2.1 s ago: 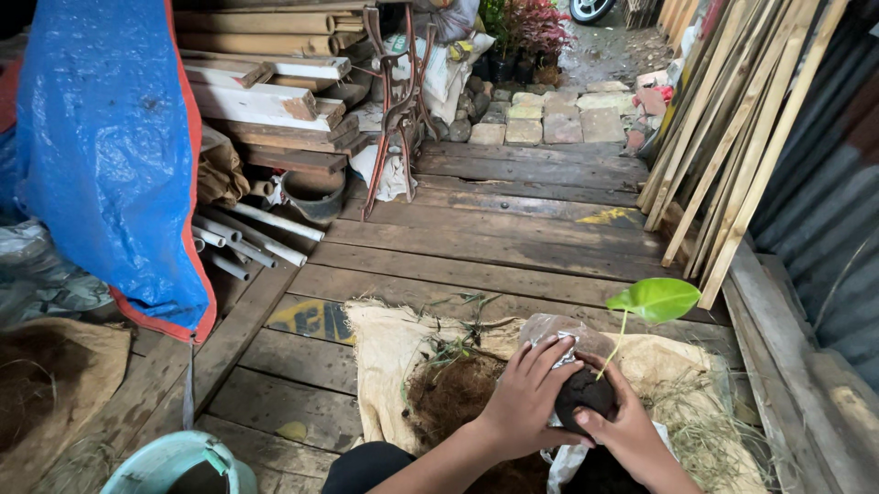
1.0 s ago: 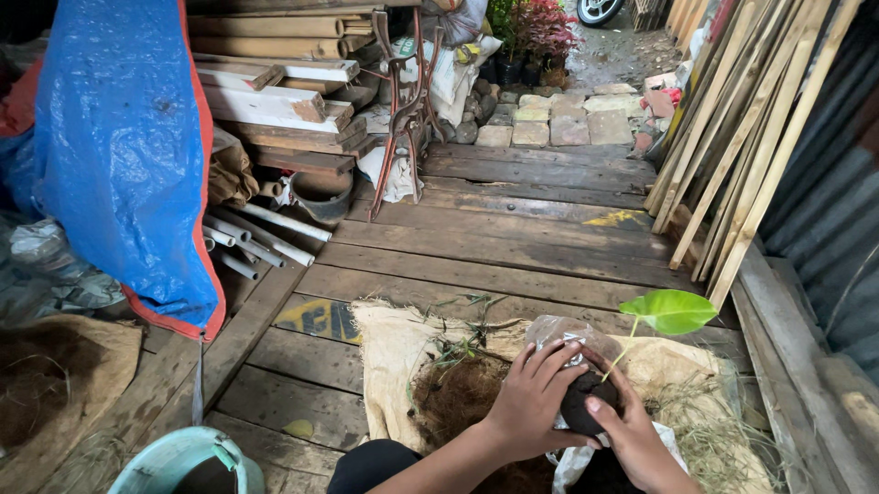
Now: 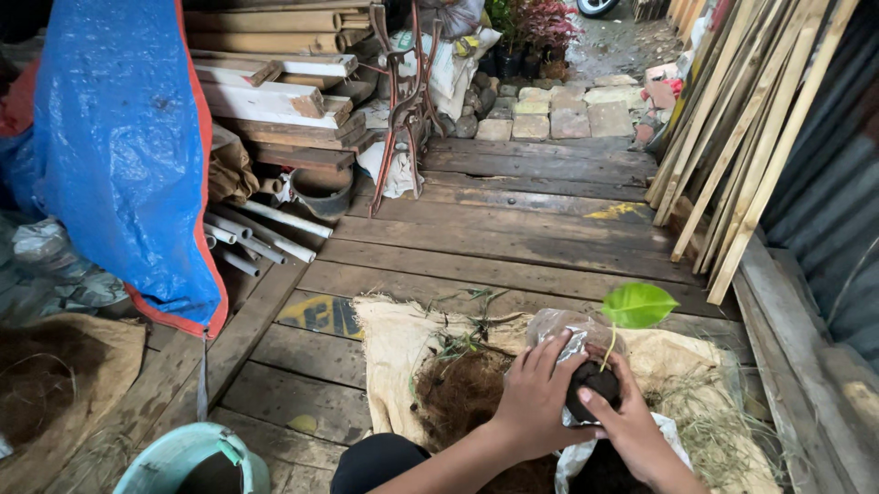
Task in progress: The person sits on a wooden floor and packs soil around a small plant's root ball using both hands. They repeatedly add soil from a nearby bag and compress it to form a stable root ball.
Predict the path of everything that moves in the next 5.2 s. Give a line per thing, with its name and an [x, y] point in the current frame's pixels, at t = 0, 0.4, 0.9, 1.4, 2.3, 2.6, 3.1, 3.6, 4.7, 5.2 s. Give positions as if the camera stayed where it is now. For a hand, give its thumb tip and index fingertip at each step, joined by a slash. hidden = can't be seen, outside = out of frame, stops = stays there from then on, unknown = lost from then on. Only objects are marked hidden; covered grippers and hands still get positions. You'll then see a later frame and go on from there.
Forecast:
small leafy plant with dark soil root ball: [595, 387] [588, 395] [588, 398] [586, 402] [581, 394] [575, 387] [582, 382] [585, 354] [560, 368] [541, 362]
left hand: [598, 435]/[580, 355] [598, 439]/[576, 364] [599, 442]/[582, 366] [597, 444]/[580, 371] [588, 449]/[568, 359] [577, 421]/[562, 358] [589, 406]/[573, 353] [588, 393]/[577, 315] [535, 345]/[555, 348] [507, 332]/[552, 348]
right hand: [580, 387]/[590, 353] [588, 398]/[589, 357] [575, 400]/[585, 365] [573, 408]/[588, 373] [566, 405]/[578, 367] [562, 405]/[575, 357] [557, 405]/[584, 359] [573, 355]/[583, 330] [602, 354]/[593, 338] [564, 391]/[572, 353]

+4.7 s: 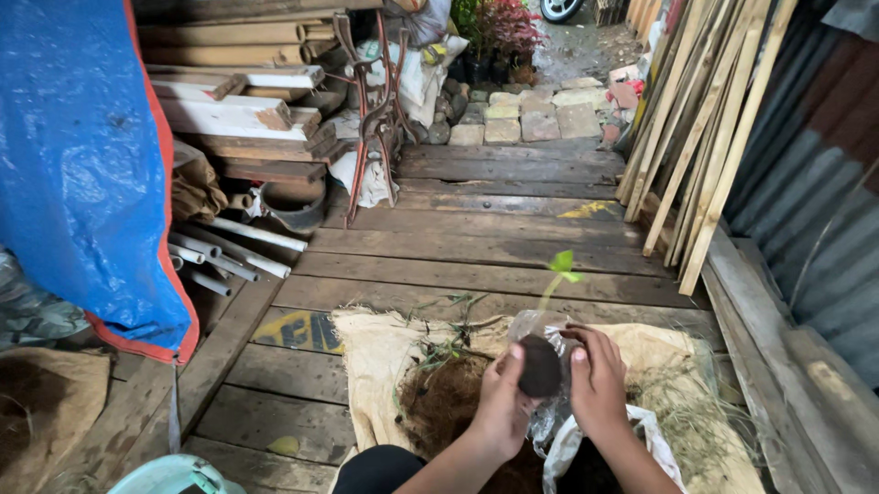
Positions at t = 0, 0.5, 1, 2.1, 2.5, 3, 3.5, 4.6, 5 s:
small leafy plant with dark soil root ball: [538, 365] [519, 361] [520, 367] [518, 370] [521, 374] [521, 384] [533, 385] stops
left hand: [513, 344]/[533, 346] [484, 334]/[530, 346] [498, 343]/[519, 347] [520, 363]/[514, 342] [507, 359]/[517, 340] [521, 376]/[523, 356] [530, 369]/[536, 358] [518, 350]/[552, 368] [526, 366]/[530, 361]
right hand: [578, 349]/[569, 334] [543, 388]/[549, 350] [527, 404]/[534, 376] [529, 409]/[556, 359] [528, 418]/[537, 360] [525, 426]/[535, 387] [526, 424]/[544, 371] [544, 411]/[555, 360] [525, 441]/[547, 359]

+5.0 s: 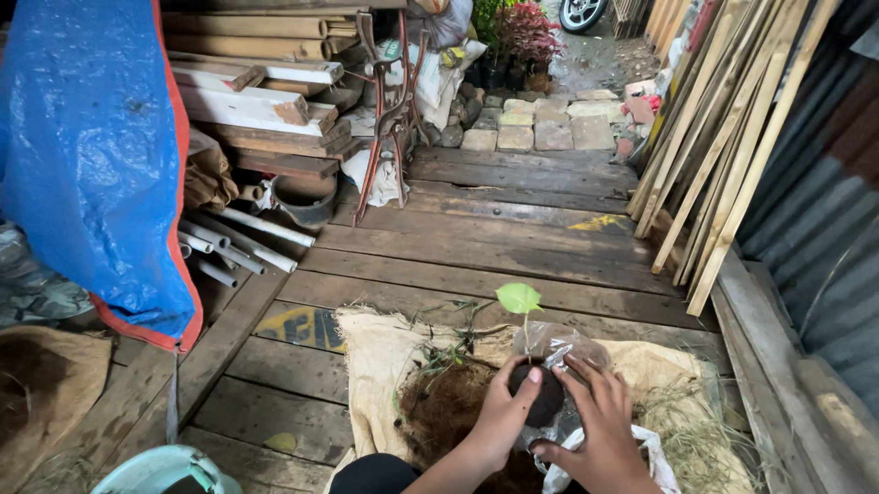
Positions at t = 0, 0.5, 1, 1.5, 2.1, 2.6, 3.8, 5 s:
small leafy plant with dark soil root ball: [537, 391] [546, 399] [539, 402] [530, 392] [536, 400] [543, 400] [552, 401] [552, 402]
left hand: [535, 372]/[539, 367] [551, 398]/[553, 370] [545, 408]/[549, 379] [548, 393]/[538, 371] [560, 417]/[546, 383] [527, 400]/[536, 356] [556, 413]/[549, 376] [556, 413]/[547, 377]
right hand: [531, 448]/[558, 366] [527, 442]/[559, 359] [526, 447]/[565, 356] [523, 428]/[557, 370] [532, 444]/[556, 375] [532, 437]/[568, 371] [554, 433]/[566, 378] [553, 440]/[567, 375]

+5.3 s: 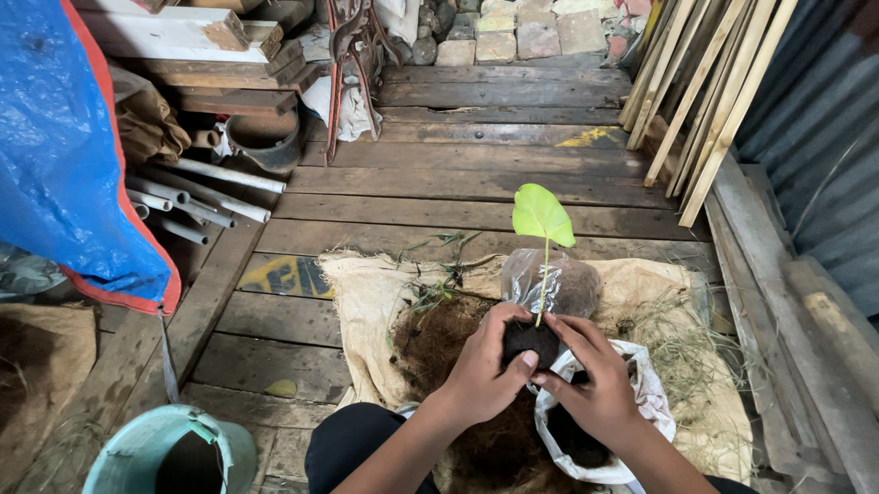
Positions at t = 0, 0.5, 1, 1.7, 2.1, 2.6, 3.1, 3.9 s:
small leafy plant with dark soil root ball: [530, 343] [534, 340] [528, 333] [521, 345] [524, 363] [522, 367] [517, 362] [510, 351]
left hand: [533, 355]/[523, 317] [534, 352]/[527, 317] [525, 318]/[535, 313] [524, 332]/[525, 321] [525, 348]/[527, 338] [526, 350]/[525, 341] [524, 345]/[523, 338] [517, 336]/[514, 327]
right hand: [535, 380]/[548, 315] [536, 377]/[552, 316] [587, 331]/[579, 294] [585, 407]/[592, 391] [575, 446]/[578, 394] [582, 409]/[573, 398] [564, 421]/[568, 391] [575, 413]/[586, 390]

